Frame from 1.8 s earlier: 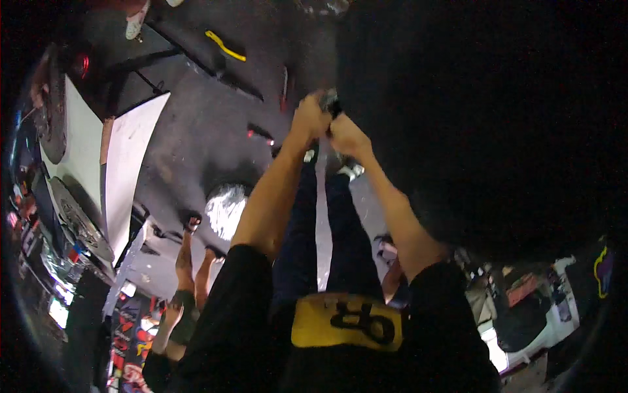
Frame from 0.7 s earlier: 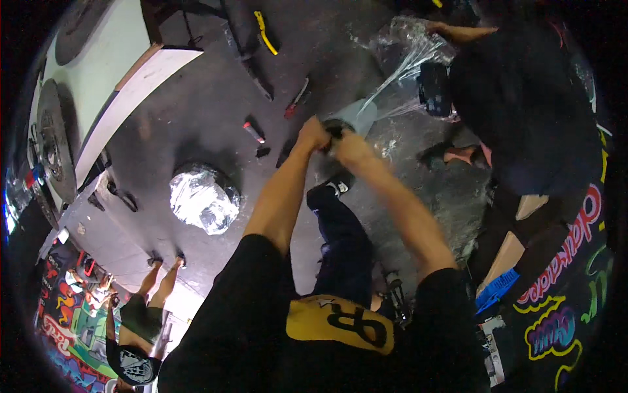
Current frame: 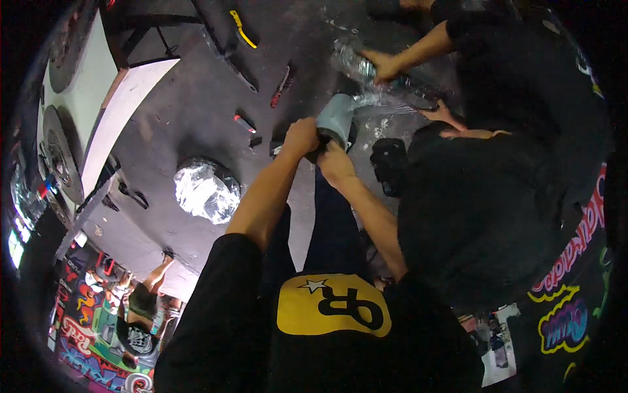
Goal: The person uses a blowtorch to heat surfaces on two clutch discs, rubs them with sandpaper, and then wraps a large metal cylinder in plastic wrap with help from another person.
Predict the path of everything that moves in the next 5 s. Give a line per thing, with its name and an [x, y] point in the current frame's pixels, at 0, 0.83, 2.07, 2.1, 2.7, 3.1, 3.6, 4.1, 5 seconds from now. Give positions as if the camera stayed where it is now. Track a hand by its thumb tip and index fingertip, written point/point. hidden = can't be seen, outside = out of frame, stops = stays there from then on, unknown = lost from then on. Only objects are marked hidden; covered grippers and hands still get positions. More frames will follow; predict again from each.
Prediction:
roll of clear plastic wrap: [335, 120] [335, 123] [311, 86] [311, 84] [313, 78] [307, 70] [315, 70] [309, 75] [310, 69]
left hand: [312, 143]/[309, 132] [307, 150]/[330, 127] [317, 108]/[318, 91] [317, 107]/[317, 90] [309, 91]/[310, 71] [302, 77]/[309, 59] [301, 77]/[308, 59] [293, 100]/[300, 77] [297, 79]/[313, 63]
right hand: [322, 164]/[324, 164] [314, 170]/[316, 168] [313, 134]/[316, 128] [314, 134]/[318, 128] [314, 130]/[317, 121] [283, 95]/[289, 87] [293, 94]/[308, 84] [296, 120]/[300, 116] [280, 91]/[291, 92]

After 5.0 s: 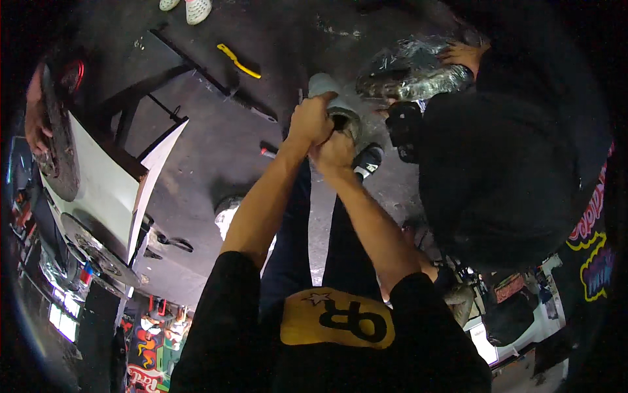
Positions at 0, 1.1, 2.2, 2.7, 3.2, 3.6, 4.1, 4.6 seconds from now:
roll of clear plastic wrap: [333, 102] [322, 109] [332, 112] [332, 112] [332, 111] [328, 110] [339, 99] [346, 111]
left hand: [325, 118]/[333, 95] [353, 119]/[345, 120] [312, 225]/[325, 221] [331, 145]/[345, 114] [319, 118]/[330, 92] [315, 121]/[308, 100] [328, 106]/[315, 66] [343, 144]/[361, 114]
right hand: [309, 133]/[320, 130] [309, 148]/[311, 140] [336, 159]/[338, 155] [332, 149]/[331, 141] [358, 148]/[367, 134] [359, 209]/[365, 195] [324, 136]/[331, 119] [333, 163]/[339, 153]

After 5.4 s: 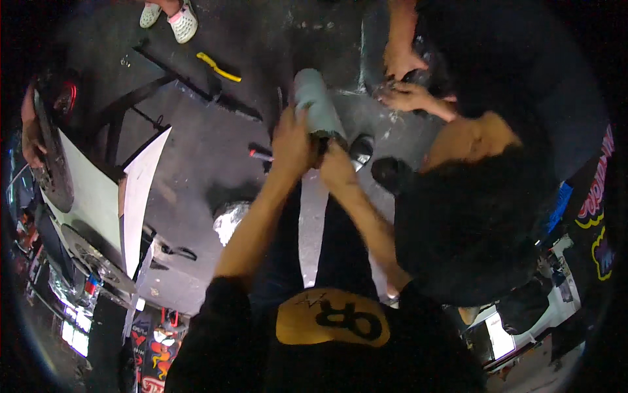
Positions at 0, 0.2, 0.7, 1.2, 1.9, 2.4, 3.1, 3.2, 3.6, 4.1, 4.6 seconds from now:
roll of clear plastic wrap: [316, 105] [308, 107] [297, 104] [303, 95] [303, 99] [290, 93] [309, 104] [307, 108] [300, 118] [297, 121] [301, 124]
left hand: [315, 132]/[310, 102] [317, 137]/[324, 107] [295, 113]/[303, 89] [303, 103]/[293, 82] [298, 99]/[311, 84] [287, 92]/[293, 80] [299, 106]/[298, 82] [313, 105]/[325, 81] [293, 134]/[311, 116] [293, 123]/[307, 113] [291, 125]/[308, 112]
right hand: [319, 162]/[319, 154] [312, 159]/[314, 153] [292, 143]/[301, 135] [294, 142]/[302, 122] [284, 130]/[289, 120] [265, 123]/[271, 105] [291, 142]/[302, 131] [286, 141]/[298, 134] [274, 154]/[285, 147] [288, 183]/[291, 164] [318, 144]/[315, 158]

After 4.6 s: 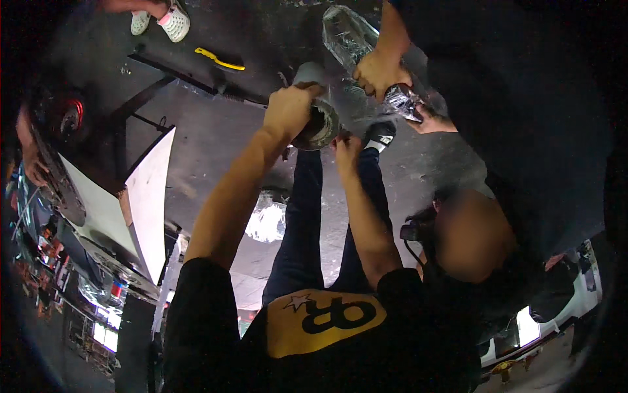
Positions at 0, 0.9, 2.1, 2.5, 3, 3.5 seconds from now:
roll of clear plastic wrap: [312, 105] [285, 108] [276, 293] [234, 287] [187, 270] [175, 266]
left hand: [301, 107]/[319, 92] [279, 147]/[271, 116] [321, 326]/[318, 323] [292, 324]/[294, 317] [263, 328]/[265, 324] [220, 322]/[221, 317]
right hand: [334, 126]/[332, 141] [293, 133]/[317, 105] [282, 291]/[270, 284] [238, 292]/[229, 281] [186, 273]/[183, 264] [175, 270]/[176, 258]

